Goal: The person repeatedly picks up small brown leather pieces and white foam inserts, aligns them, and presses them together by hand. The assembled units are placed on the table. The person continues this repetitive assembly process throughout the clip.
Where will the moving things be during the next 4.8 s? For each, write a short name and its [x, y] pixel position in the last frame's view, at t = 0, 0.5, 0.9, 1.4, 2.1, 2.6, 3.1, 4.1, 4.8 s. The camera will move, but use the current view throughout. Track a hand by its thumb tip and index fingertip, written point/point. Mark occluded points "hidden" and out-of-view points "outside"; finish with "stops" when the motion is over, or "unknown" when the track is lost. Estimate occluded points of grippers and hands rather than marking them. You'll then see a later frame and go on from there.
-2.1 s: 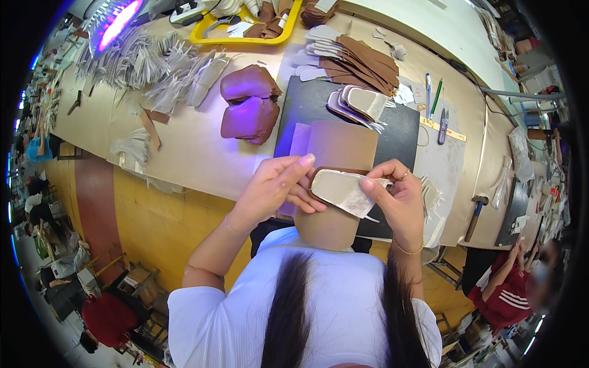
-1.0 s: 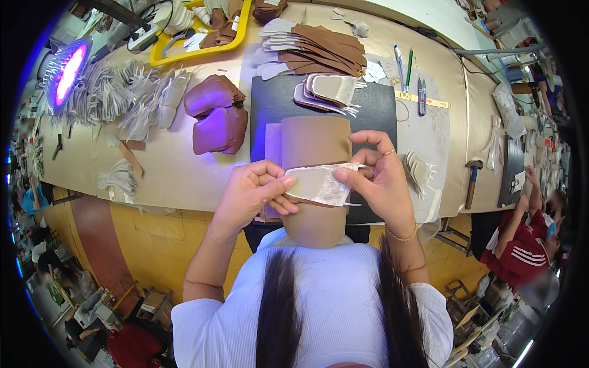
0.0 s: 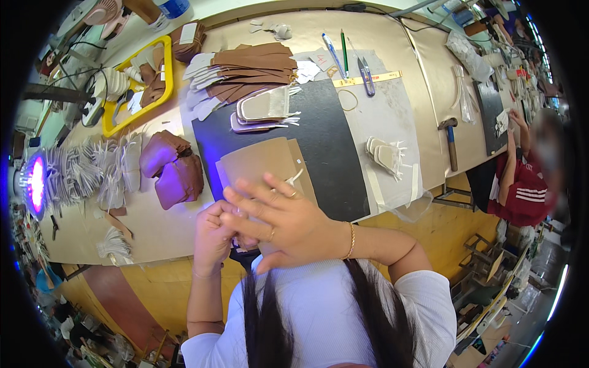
white foam insert: [276, 198] [292, 217] [273, 108] [262, 106] stops
brown leather piece: [284, 231] [292, 235] [275, 121] hidden hidden hidden hidden hidden hidden
white foam insert: hidden hidden hidden hidden [378, 152] [378, 152] [383, 153] [283, 216] [281, 212]
brown leather piece: hidden hidden hidden hidden [163, 153] [162, 154] [148, 156] [256, 206] [262, 195]
left hand: [239, 211]/[240, 212] [256, 223]/[256, 220] [154, 174]/[150, 168] [152, 163]/[146, 159] [148, 164]/[143, 158] [150, 162]/[143, 161] [156, 164]/[154, 166] [229, 194]/[252, 209] [249, 206]/[254, 211]
right hand: [258, 273]/[230, 209] [318, 238]/[327, 146] [291, 91]/[288, 78] [320, 95]/[320, 79] [388, 162]/[390, 145] [388, 169]/[387, 146] [390, 170]/[394, 155] [284, 208]/[280, 194] [282, 206]/[279, 192]

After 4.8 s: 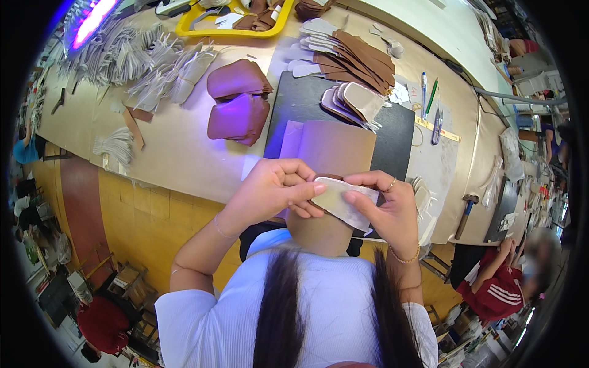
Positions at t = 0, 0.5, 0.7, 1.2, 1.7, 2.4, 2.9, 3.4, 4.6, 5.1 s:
white foam insert: [344, 201] [337, 199] [336, 199] [359, 193] [335, 199] [397, 142] stops
brown leather piece: [331, 177] [335, 179] [335, 180] [335, 180] [335, 180] [391, 147] stops
white foam insert: hidden hidden hidden hidden hidden hidden [419, 196] [417, 195] [342, 203] [340, 202]
brown leather piece: hidden hidden hidden hidden hidden [233, 78] [224, 79] [234, 78] [326, 178] [332, 178]
left hand: [319, 181]/[315, 188] [308, 183]/[306, 183] [307, 183]/[306, 183] [304, 180]/[305, 178] [305, 183]/[303, 184] [213, 85]/[209, 71] [203, 83]/[199, 79] [219, 70]/[212, 71] [314, 163]/[320, 187] [322, 188]/[316, 188]
right hand: [348, 196]/[350, 182] [355, 198]/[361, 170] [354, 198]/[363, 167] [288, 248]/[295, 183] [349, 242]/[362, 173] [404, 142]/[408, 135] [432, 195]/[439, 183] [419, 205]/[427, 190] [353, 192]/[352, 185] [350, 194]/[353, 180]

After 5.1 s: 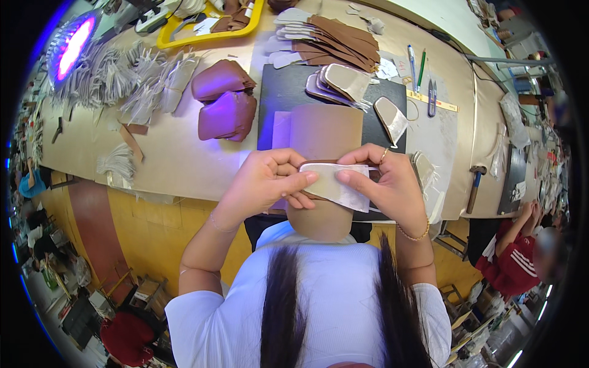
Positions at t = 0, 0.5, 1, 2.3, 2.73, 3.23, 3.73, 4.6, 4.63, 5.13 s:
white foam insert: [335, 185] [331, 183] [345, 173] [398, 119] stops
brown leather piece: [325, 162] [325, 164] hidden [391, 124] [385, 126] [385, 126] [385, 126] hidden hidden hidden
white foam insert: hidden hidden hidden hidden [419, 166] [420, 166] [421, 170] [344, 190] [342, 190] [337, 184]
brown leather piece: hidden hidden hidden [217, 80] [217, 80] [208, 81] [220, 78] [312, 169] [311, 169] [324, 162]
left hand: [314, 173]/[309, 174] [307, 175]/[304, 176] [298, 171]/[296, 175] [202, 86]/[194, 78] [194, 87]/[188, 81] [189, 85]/[183, 84] [198, 80]/[191, 84] [297, 152]/[308, 173] [296, 151]/[309, 172] [310, 162]/[310, 175]
right hand: [344, 175]/[346, 161] [351, 174]/[359, 144] [285, 242]/[274, 171] [415, 117]/[427, 101] [428, 148]/[439, 134] [421, 178]/[428, 165] [422, 180]/[430, 183] [352, 179]/[356, 170] [348, 179]/[352, 170] [343, 175]/[349, 165]

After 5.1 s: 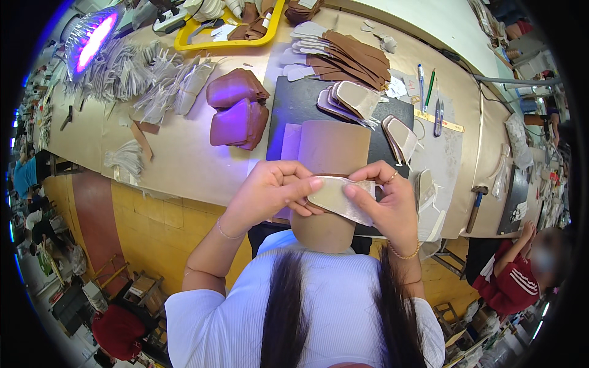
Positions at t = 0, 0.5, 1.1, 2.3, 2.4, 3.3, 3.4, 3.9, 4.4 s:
white foam insert: [341, 198] [337, 196] [354, 186] [404, 142] stops
brown leather piece: [329, 176] [331, 176] hidden [394, 145] [391, 145] [382, 147] [382, 147] hidden hidden
white foam insert: hidden [433, 188] [433, 188] hidden hidden [422, 188] [422, 187] [423, 195] [425, 201]
left hand: [317, 176]/[316, 188] [311, 183]/[307, 187] [300, 179]/[304, 179] [216, 96]/[215, 83] [218, 96]/[217, 82] [209, 96]/[206, 86] [209, 95]/[205, 86] [210, 94]/[204, 88] [224, 98]/[214, 98]
right hand: [348, 189]/[354, 180] [356, 189]/[365, 168] [290, 244]/[284, 179] [416, 139]/[417, 133] [413, 140]/[418, 132] [423, 200]/[432, 190] [422, 200]/[432, 190] [427, 199]/[433, 201] [427, 214]/[434, 215]

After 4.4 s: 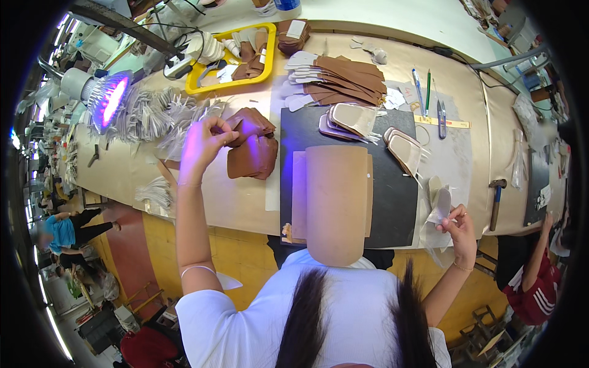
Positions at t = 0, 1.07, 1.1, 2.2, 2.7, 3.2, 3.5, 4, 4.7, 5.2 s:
white foam insert: [440, 206] [435, 195] [436, 194] [435, 214] [412, 255] [409, 232] [361, 216] [342, 218] [340, 214] [339, 214]
brown leather piece: [242, 129] [335, 209] [334, 210] [335, 217] [352, 234] [338, 212] [329, 210] [325, 203] [337, 199] [334, 199]
stack of white foam inserts: [435, 190] [435, 190] [435, 190] [415, 206] [413, 208] stops
left hand: [236, 135]/[227, 135] [316, 202]/[314, 201] [316, 202]/[314, 202] [313, 214]/[310, 213] [329, 230]/[325, 229] [315, 206]/[313, 210] [317, 199]/[319, 210] [313, 191]/[322, 213] [323, 212]/[323, 213] [314, 213]/[313, 213]
right hand: [444, 219]/[451, 219] [443, 205]/[448, 205] [444, 205]/[449, 204] [441, 214]/[438, 211] [417, 242]/[417, 242] [416, 222]/[421, 211] [370, 204]/[380, 191] [350, 206]/[363, 200] [355, 206]/[369, 185] [357, 210]/[368, 186]

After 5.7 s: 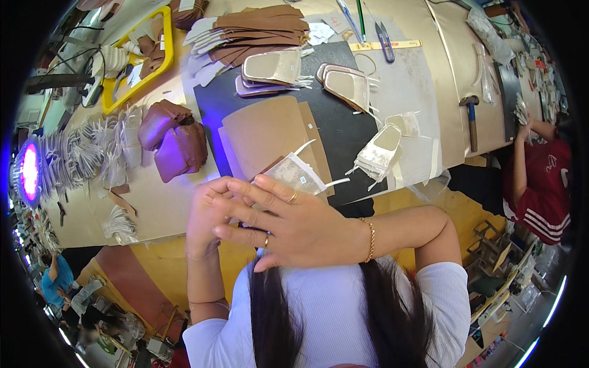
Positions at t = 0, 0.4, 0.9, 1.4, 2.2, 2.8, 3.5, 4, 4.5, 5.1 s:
white foam insert: [293, 177] [269, 191] [269, 164] [245, 183] [262, 205] [276, 197] [274, 200] [283, 181] [298, 190] [349, 214]
brown leather piece: [273, 166] [257, 179] [264, 189] hidden hidden hidden hidden hidden [271, 187] [313, 205]
left hand: [245, 193]/[249, 193] [250, 191]/[251, 191] [229, 183]/[245, 184] [221, 215]/[213, 156] [255, 212]/[257, 173] [271, 208]/[261, 166] [272, 217]/[264, 172] [280, 184]/[285, 154] [290, 193]/[288, 186] [283, 205]/[304, 199]
right hand: [264, 274]/[223, 228] [289, 251]/[267, 175] [350, 180]/[352, 139] [276, 225]/[272, 168] [296, 213]/[301, 185] [314, 188]/[326, 181] [315, 192]/[305, 174] [364, 138]/[315, 144] [336, 196]/[331, 195] [362, 172]/[376, 159]

